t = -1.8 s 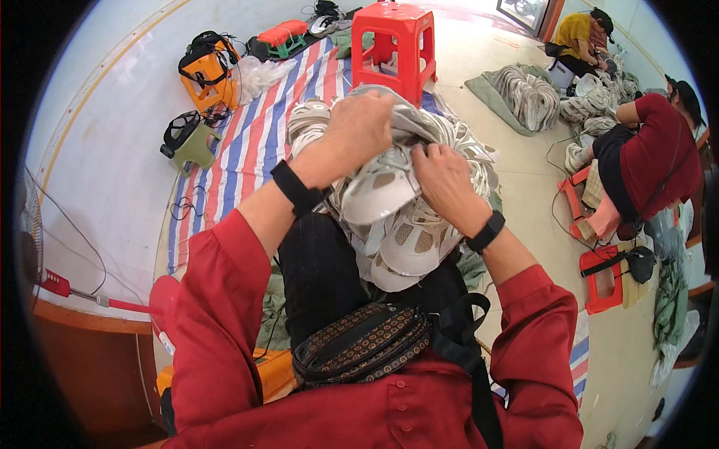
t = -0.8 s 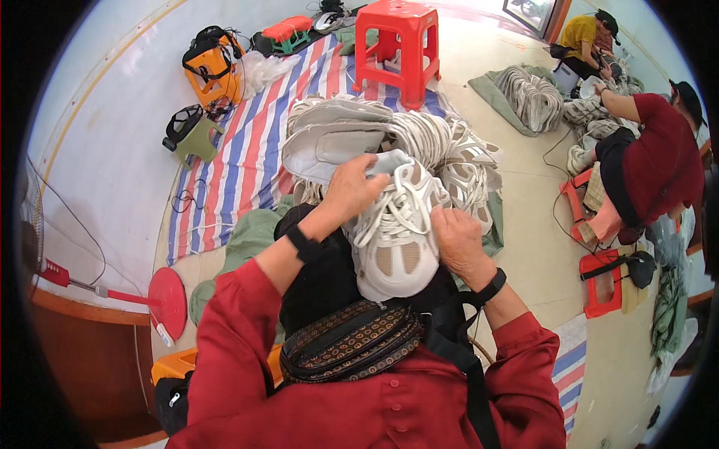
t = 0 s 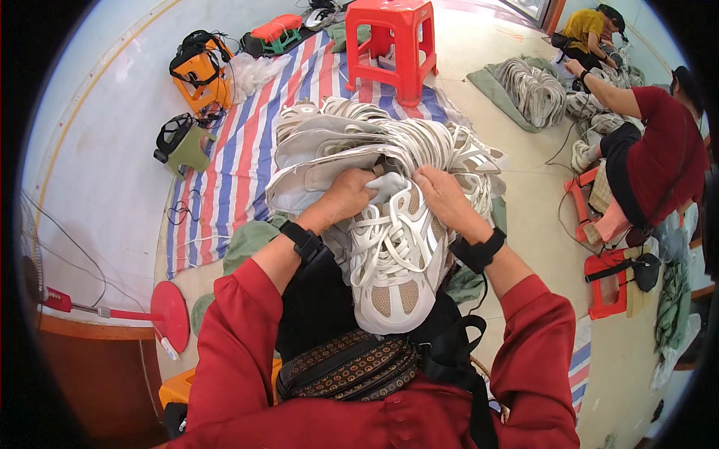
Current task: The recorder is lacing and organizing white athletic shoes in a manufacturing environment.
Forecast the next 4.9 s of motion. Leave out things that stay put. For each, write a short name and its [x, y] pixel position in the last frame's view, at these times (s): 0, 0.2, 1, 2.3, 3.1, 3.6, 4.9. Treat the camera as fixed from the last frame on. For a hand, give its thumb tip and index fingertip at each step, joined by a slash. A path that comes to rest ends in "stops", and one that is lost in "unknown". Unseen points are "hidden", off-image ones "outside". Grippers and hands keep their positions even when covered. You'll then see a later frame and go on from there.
white and beige mesh shoe upper: [393, 253] [398, 257] [408, 250] [406, 253] [415, 259] stops
white and beige mesh shoe upper: [331, 177] [331, 177] [323, 164] [344, 178] stops
flat white shoelace: [386, 241] [386, 241] [386, 241] [386, 241] [386, 241] [386, 241] [411, 246]
left hand: [374, 194]/[377, 188] [372, 201]/[374, 196] [375, 201]/[374, 197] [385, 188]/[377, 193] [421, 181]/[428, 164] [399, 195]/[399, 195] [371, 210]/[391, 200]
right hand: [417, 178]/[414, 178] [418, 182]/[415, 184] [403, 163]/[412, 163] [399, 164]/[408, 171] [436, 180]/[431, 179] [441, 189]/[434, 186] [448, 244]/[443, 239]

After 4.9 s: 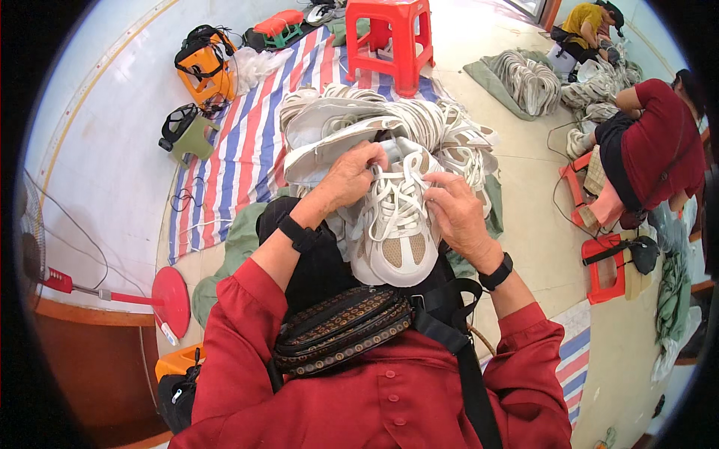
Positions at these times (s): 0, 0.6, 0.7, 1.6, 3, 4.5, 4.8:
white and beige mesh shoe upper: [401, 213] [397, 215] [398, 215] [384, 236] [393, 228] [401, 223] [395, 225]
flat white shoelace: [399, 196] [395, 202] [396, 202] [371, 244] [387, 215] [394, 214] [395, 212]
left hand: [365, 172]/[383, 163] [396, 169]/[389, 164] [393, 169]/[383, 168] [340, 220]/[337, 217] [364, 185]/[374, 183] [364, 183]/[367, 181] [366, 183]/[368, 180]
right hand: [436, 200]/[430, 194] [433, 203]/[426, 191] [435, 202]/[427, 183] [401, 168]/[397, 178] [415, 182]/[398, 177] [446, 217]/[442, 201] [410, 189]/[419, 189]

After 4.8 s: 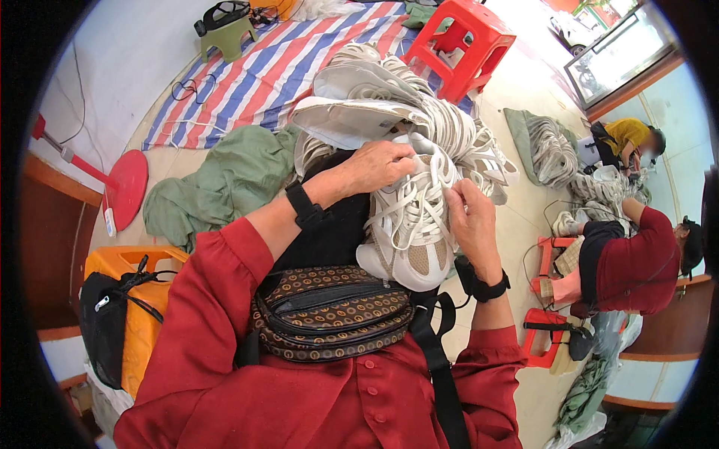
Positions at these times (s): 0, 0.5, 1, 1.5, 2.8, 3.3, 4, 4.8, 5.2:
white and beige mesh shoe upper: [417, 216] [421, 215] [423, 196] [418, 212] [423, 212] [417, 212] [421, 222] stops
flat white shoelace: [420, 204] [437, 269] [417, 206] [412, 236] [382, 230] [377, 150] [413, 184] [467, 262] [448, 278]
left hand: [412, 165]/[408, 162] [412, 163]/[411, 161] [413, 162]/[412, 159] [412, 164]/[412, 162] [284, 285]/[314, 282] [347, 228]/[370, 216] [395, 197]/[415, 187] [391, 195]/[406, 185] [388, 193]/[404, 184]
right hand: [449, 192]/[455, 196] [471, 311]/[470, 308] [393, 262]/[399, 240] [418, 291]/[415, 278] [433, 235]/[429, 225] [442, 196]/[433, 187] [439, 208]/[446, 201] [488, 355]/[492, 353] [454, 399]/[456, 390]

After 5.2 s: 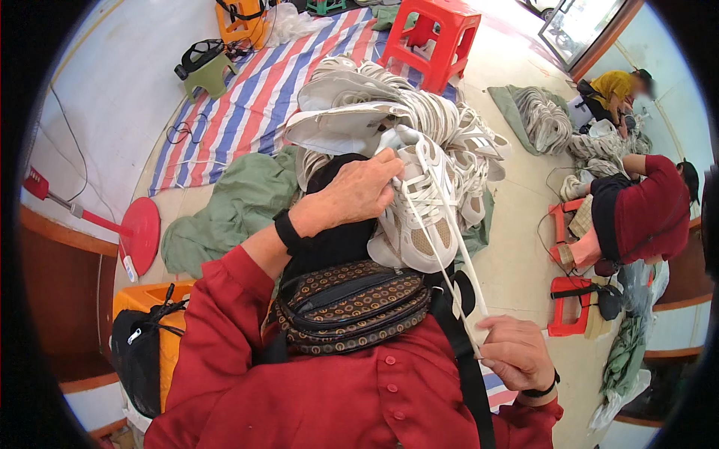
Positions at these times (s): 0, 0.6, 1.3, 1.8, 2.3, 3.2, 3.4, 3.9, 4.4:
white and beige mesh shoe upper: [420, 202] [421, 202] [420, 198] [431, 194] [435, 193] [418, 198] [418, 198] [418, 198] [427, 203]
flat white shoelace: [455, 253] [460, 192] [425, 160] [436, 162] [435, 161] [381, 241] [441, 289] [480, 156] [436, 182]
left hand: [384, 186]/[397, 176] [381, 182]/[396, 170] [374, 189]/[393, 161] [371, 188]/[392, 165] [383, 186]/[401, 165] [343, 232]/[345, 225] [267, 257]/[259, 257] [335, 208]/[343, 203] [406, 183]/[410, 172]
right hand: [482, 368]/[482, 358] [584, 217]/[579, 215] [405, 197]/[399, 176] [395, 188]/[392, 168] [393, 189]/[393, 183] [434, 321]/[421, 307] [477, 314]/[471, 318] [610, 135]/[606, 115] [459, 191]/[459, 183]

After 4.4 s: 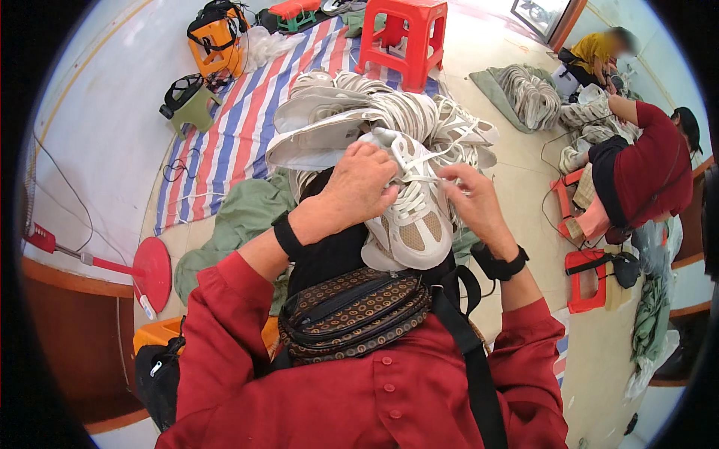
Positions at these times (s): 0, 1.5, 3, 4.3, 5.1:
white and beige mesh shoe upper: [411, 202] [396, 202] [402, 204] [406, 203] [399, 207]
flat white shoelace: [421, 180] [308, 175] [401, 197] [447, 256] [407, 217]
left hand: [389, 186]/[391, 174] [199, 166]/[215, 156] [380, 183]/[374, 179] [377, 180]/[371, 180] [373, 191]/[372, 189]
right hand: [445, 185]/[444, 177] [421, 179]/[410, 171] [417, 210]/[420, 204] [492, 379]/[486, 379] [410, 185]/[402, 178]

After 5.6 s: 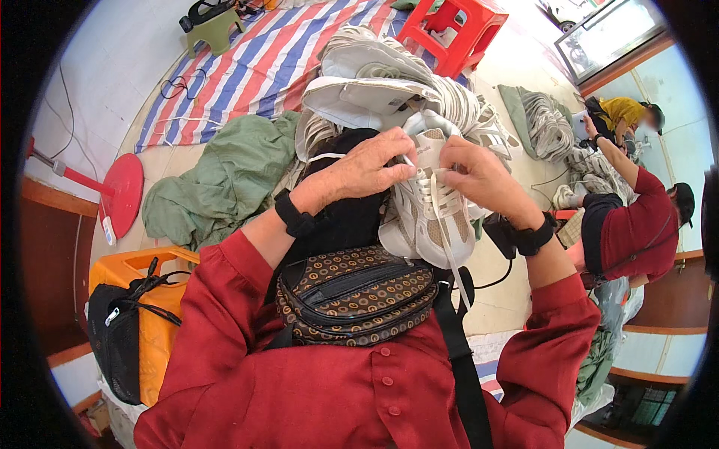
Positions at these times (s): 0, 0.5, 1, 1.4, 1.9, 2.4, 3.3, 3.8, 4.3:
flat white shoelace: [436, 196] [437, 191] [435, 180] [415, 175] [439, 175] [449, 183] [472, 145] [433, 175] [435, 180]
left hand: [412, 173]/[411, 164] [408, 181]/[415, 166] [398, 181]/[419, 163] [375, 189]/[385, 186] [416, 164]/[434, 157] [440, 168]/[452, 164] [560, 42]/[591, 3] [411, 171]/[421, 166] [416, 168]/[422, 164]
right hand: [450, 172]/[452, 172] [449, 194]/[454, 195] [472, 174]/[461, 180] [443, 185]/[444, 183] [444, 196]/[433, 195] [467, 176]/[454, 186] [448, 186]/[435, 186] [451, 184]/[438, 187] [442, 176]/[433, 178]

